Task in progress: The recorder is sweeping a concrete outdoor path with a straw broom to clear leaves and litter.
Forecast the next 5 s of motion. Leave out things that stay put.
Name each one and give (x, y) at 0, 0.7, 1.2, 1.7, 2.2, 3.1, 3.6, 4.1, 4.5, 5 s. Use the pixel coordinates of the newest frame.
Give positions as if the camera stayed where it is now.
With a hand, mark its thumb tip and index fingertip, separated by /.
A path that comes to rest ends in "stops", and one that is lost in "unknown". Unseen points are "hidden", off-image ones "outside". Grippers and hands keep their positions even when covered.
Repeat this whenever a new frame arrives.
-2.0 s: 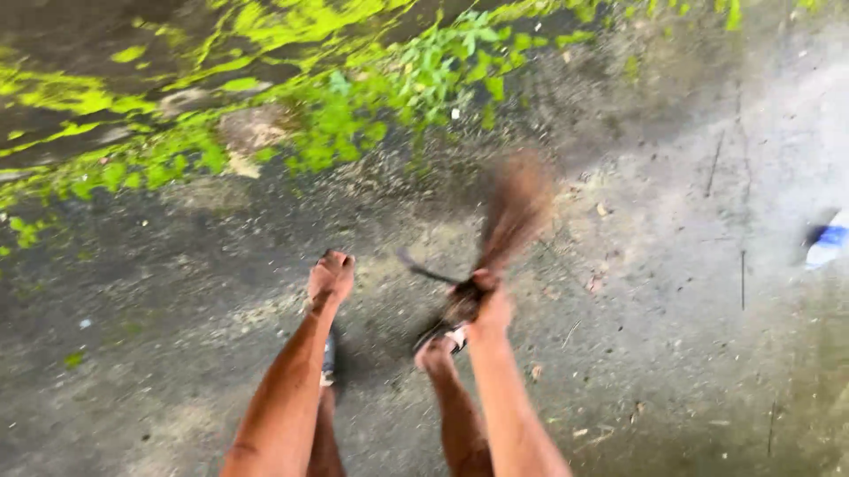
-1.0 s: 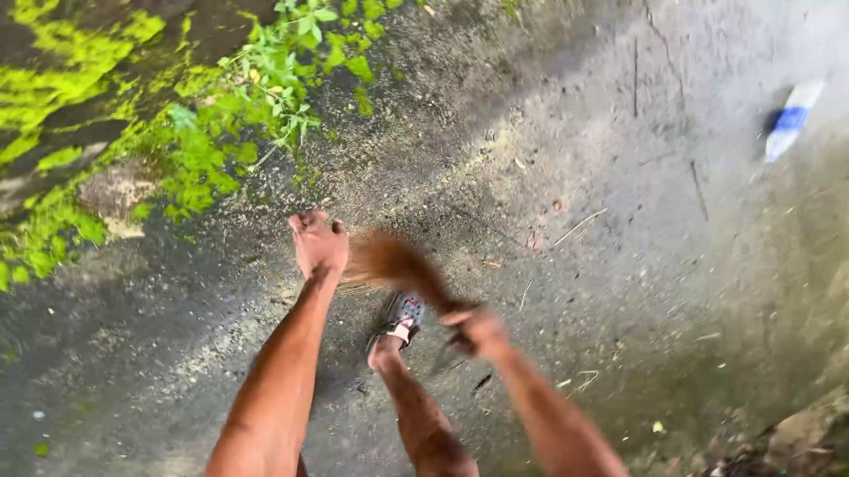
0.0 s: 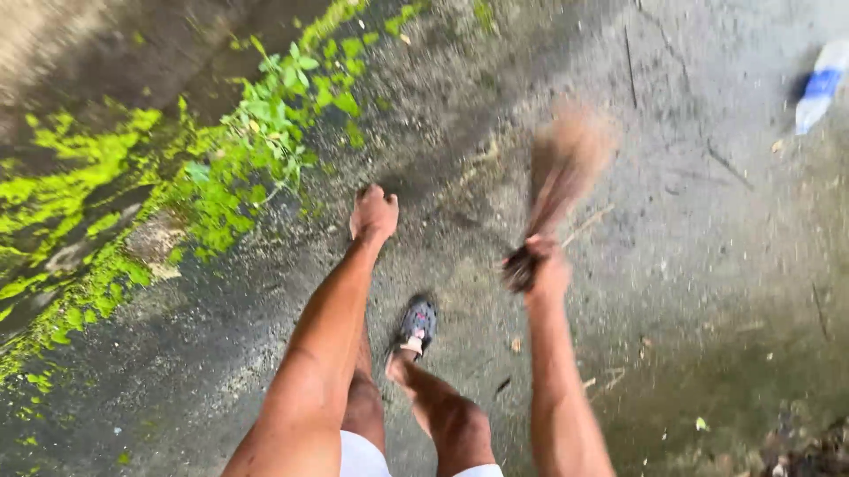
straw broom: (557, 192) (490, 48) (641, 3) (503, 132) (662, 242) (572, 468) (525, 389) (474, 468) (627, 382) (575, 309)
left hand: (392, 194)/(378, 193) (342, 106)/(326, 102) (400, 70)/(396, 60) (461, 59)/(450, 43) (511, 225)/(512, 229) (551, 363)/(534, 358) (531, 359)/(520, 348) (511, 349)/(502, 346) (591, 349)/(580, 344) (598, 275)/(590, 277)
right hand: (526, 242)/(527, 236) (484, 96)/(477, 97) (611, 54)/(605, 57) (517, 195)/(515, 198) (600, 291)/(594, 296) (538, 463)/(527, 452) (515, 392)/(504, 377) (478, 449)/(475, 437) (592, 414)/(574, 401) (556, 317)/(551, 308)

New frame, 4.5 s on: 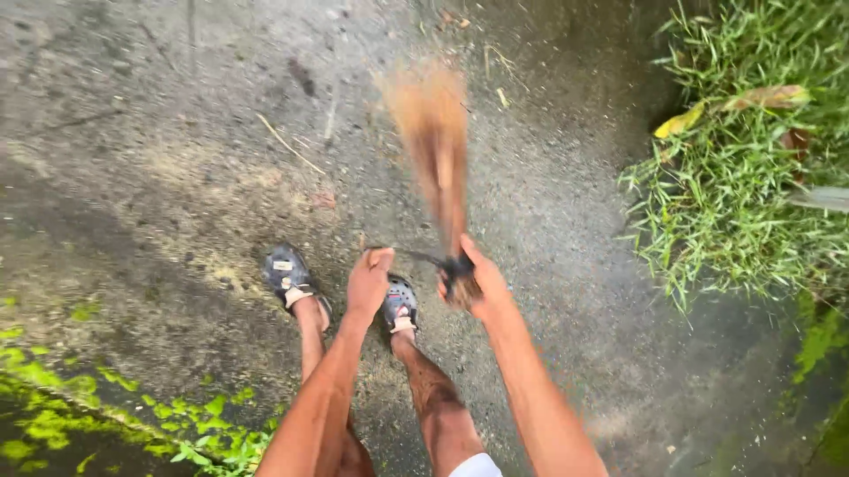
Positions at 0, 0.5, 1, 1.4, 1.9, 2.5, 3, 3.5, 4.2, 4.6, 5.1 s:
straw broom: (439, 179) (367, 216) (266, 227) (314, 252) (328, 163) (464, 80) (634, 115) outside outside outside outside
left hand: (388, 253)/(388, 253) (310, 222)/(315, 225) (211, 228)/(213, 242) (200, 171)/(202, 175) (293, 175)/(292, 169) (474, 77)/(463, 83) (429, 16)/(425, 23) outside outside outside outside
right hand: (471, 240)/(456, 259) (374, 248)/(364, 255) (273, 256)/(256, 257) (302, 276)/(282, 278) (350, 205)/(337, 213) (460, 119)/(449, 123) (609, 88)/(598, 99) outside outside outside outside

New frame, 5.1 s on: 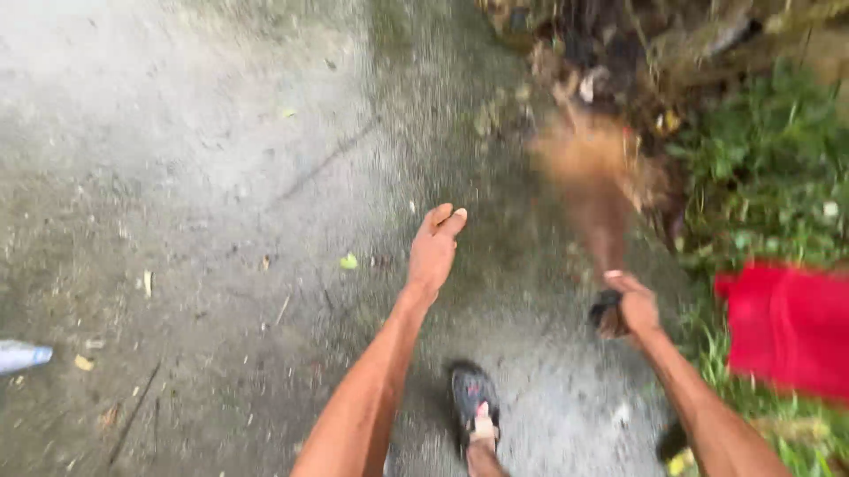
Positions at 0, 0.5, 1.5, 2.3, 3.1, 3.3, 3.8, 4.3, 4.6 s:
straw broom: (597, 215) (524, 207) (537, 140) (545, 241) (451, 327) (230, 313) (314, 435) (352, 328) (132, 315)
long dark brown scrap: hidden hidden (271, 259) (270, 275) (270, 275) (270, 275) (270, 275) (270, 275) (0, 331)
left hand: (460, 212)/(449, 205) (476, 112)/(473, 112) (351, 206)/(362, 212) (259, 299)/(286, 291) (212, 408)/(259, 380) (205, 449)/(252, 418) outside/(189, 467) outside outside/(143, 444)
right hand: (614, 279)/(606, 278) (557, 225)/(557, 232) (545, 182)/(549, 181) (522, 237)/(516, 244) (442, 338)/(432, 348) (294, 347)/(298, 371) (317, 450)/(307, 462) (347, 328)/(339, 336) (205, 331)/(211, 359)

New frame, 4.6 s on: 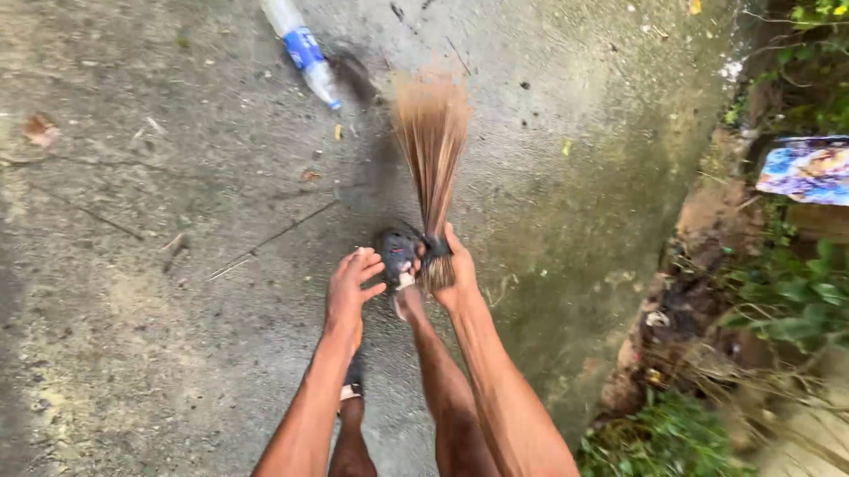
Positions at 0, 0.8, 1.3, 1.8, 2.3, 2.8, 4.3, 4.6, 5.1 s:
straw broom: (431, 172) (541, 136) outside (310, 352) outside (224, 381) (101, 247) outside outside
plastic bottle with blue label: (301, 48) (301, 48) (301, 48) (301, 48) outside hidden hidden hidden outside
long dark brown scrap: (352, 73) outside outside outside outside outside outside outside outside
left hand: (362, 256)/(375, 253) (386, 173)/(404, 178) (308, 212)/(331, 205) (261, 282)/(251, 290) (288, 300)/(289, 298) (170, 326)/(148, 329) (31, 273)/(31, 273) (6, 102)/(15, 108) outside
right hand: (455, 232)/(436, 247) (529, 179)/(513, 187) (430, 65)/(426, 88) (387, 349)/(374, 345) (455, 18)/(448, 26) (282, 369)/(281, 352) (176, 250)/(183, 250) (274, 11)/(279, 18) (51, 16)/(53, 29)

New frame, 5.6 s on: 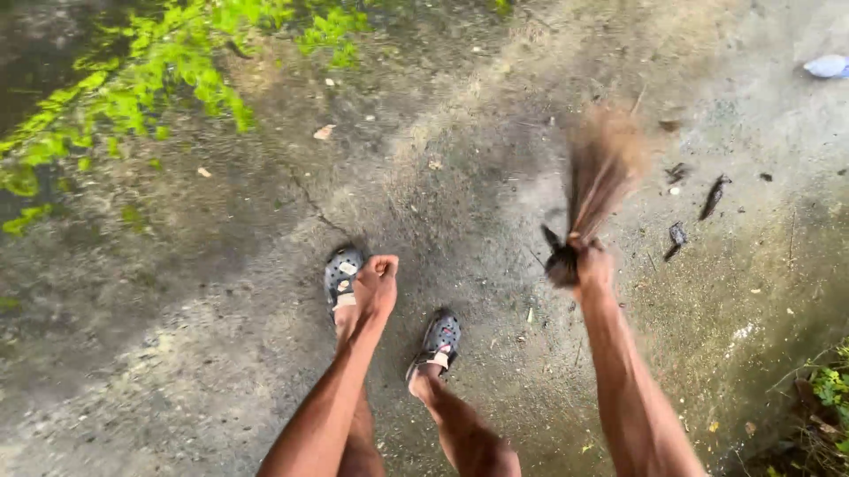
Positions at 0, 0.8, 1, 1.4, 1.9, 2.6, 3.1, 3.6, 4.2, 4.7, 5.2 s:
straw broom: (594, 192) (531, 149) (344, 123) (325, 58) (305, 67) (510, 78) (645, 30) (529, 179) (623, 12) outside outside
left hand: (393, 263)/(393, 260) (279, 170)/(274, 161) (231, 135)/(224, 114) (232, 101)/(232, 77) (317, 67)/(324, 59) (468, 57)/(465, 49) (531, 44)/(528, 42) (588, 46)/(583, 47) (572, 4)/outside outside outside
right hand: (572, 242)/(564, 241) (487, 192)/(476, 202) (370, 190)/(365, 183) (343, 120)/(335, 120) (363, 148)/(349, 150) (535, 140)/(525, 137) (633, 70)/(627, 69) (587, 206)/(578, 205) (624, 89)/(608, 90) outside outside

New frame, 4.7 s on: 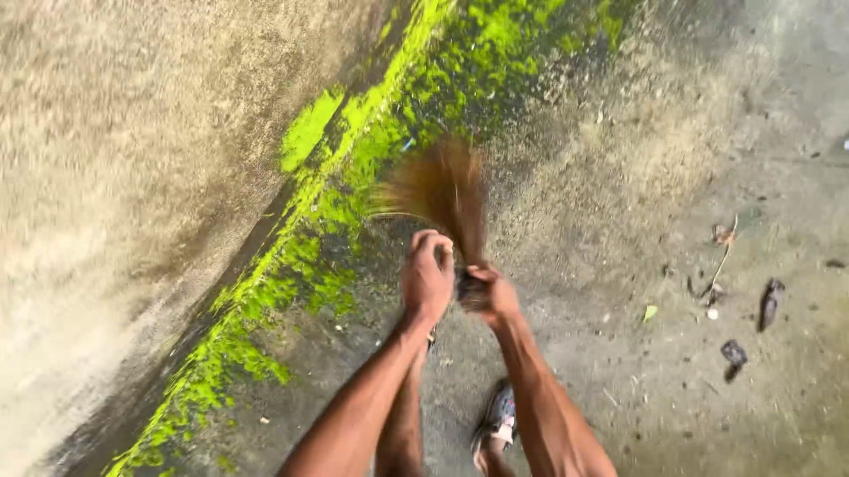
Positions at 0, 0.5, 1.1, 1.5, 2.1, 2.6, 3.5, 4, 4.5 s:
straw broom: (448, 209) (427, 153) (541, 125) (579, 136) (589, 176) (503, 296) (551, 410) outside outside
long dark brown scrap: (769, 303) (769, 303) (769, 303) (769, 303) (769, 303) (769, 303) (781, 312) (788, 317) hidden
crumpled black wrapper: (734, 355) (734, 355) (734, 355) (734, 355) (734, 355) (734, 355) (734, 355) (762, 368) hidden
small light green leaf: (649, 313) (649, 313) (649, 313) (649, 313) (649, 313) (649, 313) (649, 313) (759, 332) hidden
pale curved twig: (723, 258) (723, 258) (723, 258) (723, 258) (723, 258) (723, 258) (741, 269) (752, 276) hidden
left hand: (446, 245)/(443, 240) (434, 225)/(432, 220) (467, 252)/(466, 247) (474, 256)/(474, 255) (491, 277)/(492, 278) (520, 281)/(522, 273) (569, 373)/(573, 373) (609, 467)/(609, 465) outside/(659, 476)
right hand: (478, 270)/(474, 260) (465, 222)/(453, 216) (537, 182)/(528, 181) (556, 171)/(543, 168) (597, 232)/(591, 228) (527, 360)/(522, 338) (574, 475)/(579, 455) outside outside

